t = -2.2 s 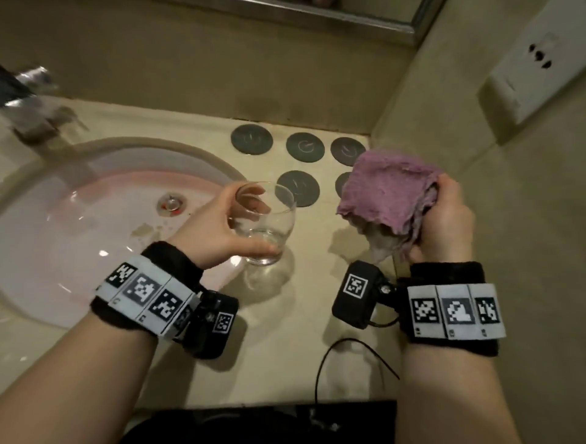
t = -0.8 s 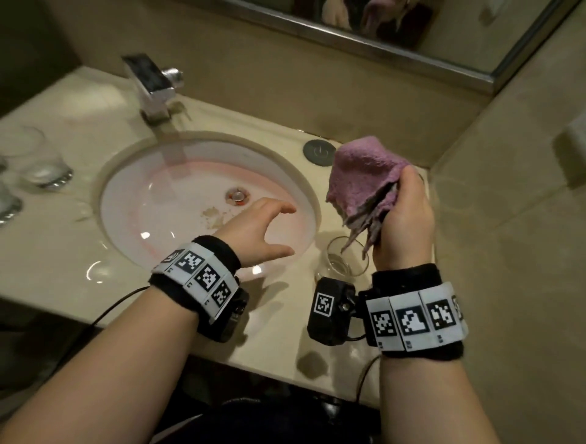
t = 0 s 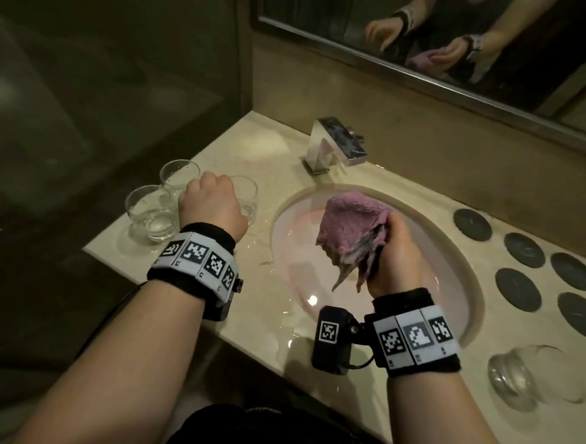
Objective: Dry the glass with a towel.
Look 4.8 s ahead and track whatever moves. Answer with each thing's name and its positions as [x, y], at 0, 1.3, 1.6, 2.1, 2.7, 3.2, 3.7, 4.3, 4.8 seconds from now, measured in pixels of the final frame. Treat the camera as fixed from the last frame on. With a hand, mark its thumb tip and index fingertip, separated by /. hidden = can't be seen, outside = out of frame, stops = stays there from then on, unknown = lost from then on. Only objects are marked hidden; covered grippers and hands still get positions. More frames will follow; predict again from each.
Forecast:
purple and grey towel: [353, 231] [399, 248] [495, 239] [470, 208] [446, 222] [460, 202] [486, 175] [480, 190] [475, 163]
clear drinking glass: hidden [299, 226] [408, 229] [449, 229] [451, 200] [484, 176] [485, 182] [499, 171] [486, 137]
left hand: [240, 212]/[227, 189] [291, 217]/[291, 211] [358, 223]/[376, 215] [404, 217]/[418, 208] [426, 210]/[428, 200] [458, 174]/[455, 186] [444, 169]/[456, 178] [458, 195]/[469, 197] [438, 109]/[414, 109]
right hand: [379, 211]/[355, 207] [431, 228]/[406, 221] [533, 217]/[497, 213] [490, 192]/[499, 131] [449, 171]/[424, 186] [473, 152]/[459, 162] [491, 148]/[483, 137] [494, 146]/[470, 155] [505, 127]/[493, 117]

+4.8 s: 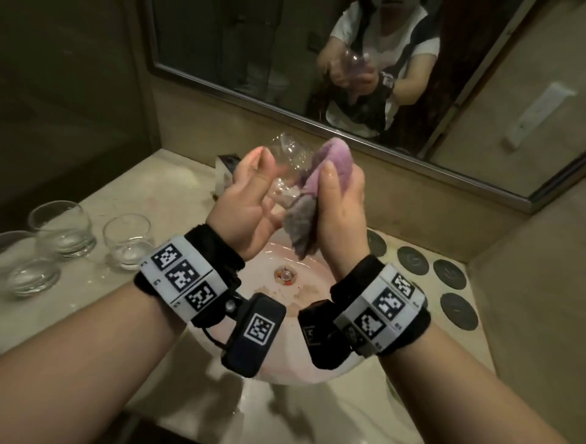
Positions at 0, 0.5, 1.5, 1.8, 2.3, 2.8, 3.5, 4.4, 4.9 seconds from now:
purple and grey towel: [316, 190] [315, 177] [321, 157] [332, 169] [328, 157] [330, 146] [320, 152] [337, 148] [329, 165]
clear drinking glass: [287, 169] [283, 187] [293, 177] [294, 172] [302, 161] [291, 173] [283, 161] [304, 147] [278, 164]
left hand: [270, 147]/[272, 147] [280, 141]/[299, 156] [286, 124]/[289, 146] [316, 166]/[305, 162] [303, 141]/[296, 128] [313, 154]/[288, 139] [289, 129]/[283, 146] [292, 121]/[284, 125] [279, 179]/[284, 157]
right hand: [324, 161]/[326, 153] [321, 137]/[297, 146] [332, 127]/[317, 123] [338, 125]/[310, 135] [329, 140]/[340, 118] [339, 116]/[309, 124] [319, 117]/[303, 138] [341, 130]/[344, 127] [336, 134]/[339, 135]

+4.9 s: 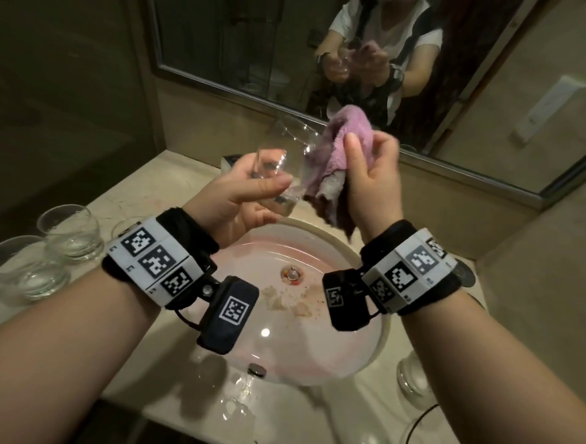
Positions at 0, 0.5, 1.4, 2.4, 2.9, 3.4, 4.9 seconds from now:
purple and grey towel: [339, 165] [317, 166] [309, 198] [291, 191] [305, 186] [298, 190] [305, 182]
clear drinking glass: [287, 165] [261, 168] [292, 193] [284, 184] [282, 178] [280, 183] [288, 181]
left hand: [289, 181]/[293, 158] [256, 150]/[272, 169] [302, 167]/[298, 186] [269, 145]/[277, 172] [289, 177]/[274, 156] [271, 151]/[264, 155] [254, 130]/[288, 178]
right hand: [346, 133]/[348, 135] [334, 188]/[315, 140] [300, 214]/[287, 215] [278, 223]/[267, 208] [295, 180]/[275, 181] [291, 172]/[265, 191] [293, 180]/[287, 185]

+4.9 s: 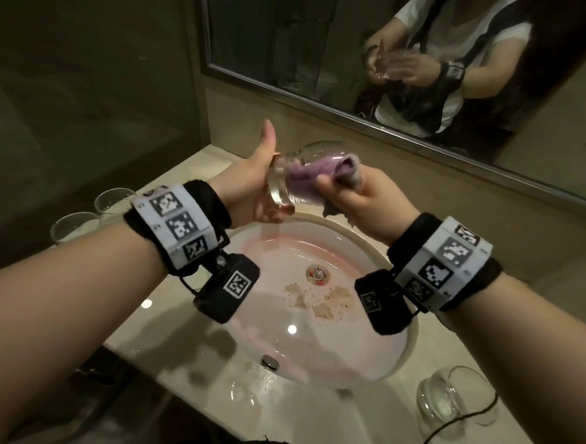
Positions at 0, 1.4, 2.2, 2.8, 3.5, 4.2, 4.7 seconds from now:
purple and grey towel: [325, 177] [340, 170] [330, 218] [405, 170] [360, 168] [391, 153] [341, 141]
clear drinking glass: [309, 176] [322, 168] [316, 198] [323, 172] [319, 167] [318, 146] [306, 143]
left hand: [279, 123]/[313, 174] [321, 133]/[305, 147] [312, 179]/[315, 220] [300, 131]/[298, 158] [303, 156]/[312, 175] [296, 125]/[319, 162] [332, 103]/[324, 138]
right hand: [313, 174]/[306, 179] [350, 133]/[318, 169] [333, 244]/[311, 200] [454, 118]/[382, 137] [374, 162]/[352, 146] [431, 139]/[387, 123] [391, 125]/[315, 131]

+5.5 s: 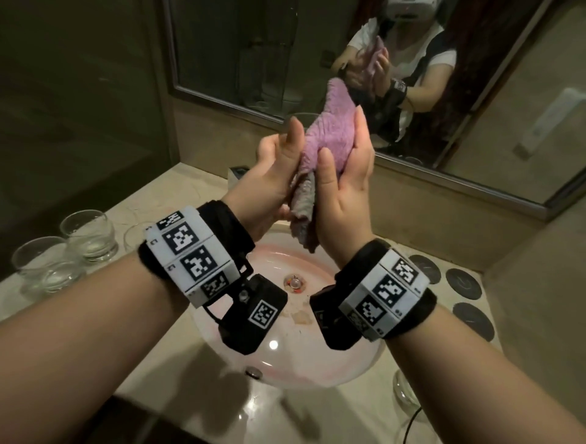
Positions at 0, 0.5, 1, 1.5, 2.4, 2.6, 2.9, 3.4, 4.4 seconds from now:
purple and grey towel: [322, 156] [335, 154] [350, 159] [339, 174] [370, 215] [378, 243] [522, 319] outside outside
clear drinking glass: [300, 156] [315, 136] [319, 145] [306, 162] [328, 196] [349, 197] [406, 261] [503, 390] [489, 403]
left hand: [305, 122]/[303, 141] [295, 114]/[304, 120] [298, 95]/[310, 125] [318, 142]/[320, 155] [342, 197]/[329, 164] [370, 208]/[354, 162] [443, 298]/[413, 232] outside/[539, 367] outside/[522, 370]
right hand: [331, 149]/[355, 127] [344, 148]/[371, 125] [346, 139]/[375, 116] [353, 145]/[345, 133] [373, 198]/[354, 195] [387, 215]/[361, 211] [564, 289]/[528, 291] outside outside

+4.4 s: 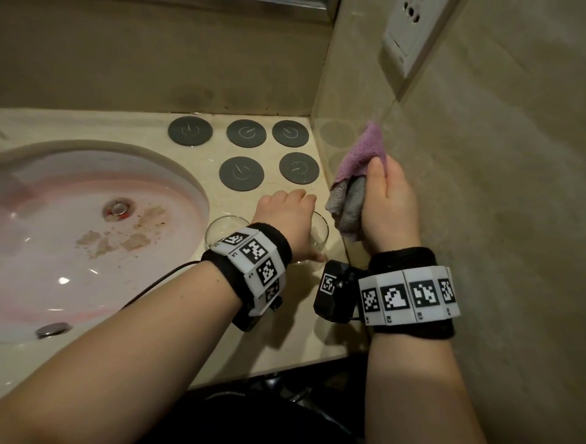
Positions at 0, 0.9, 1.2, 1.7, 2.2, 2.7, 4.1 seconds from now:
purple and grey towel: [355, 181] outside outside outside outside outside outside
left hand: [328, 252]/[314, 194] outside outside outside outside outside outside
right hand: [376, 157]/[359, 155] outside outside outside outside outside outside

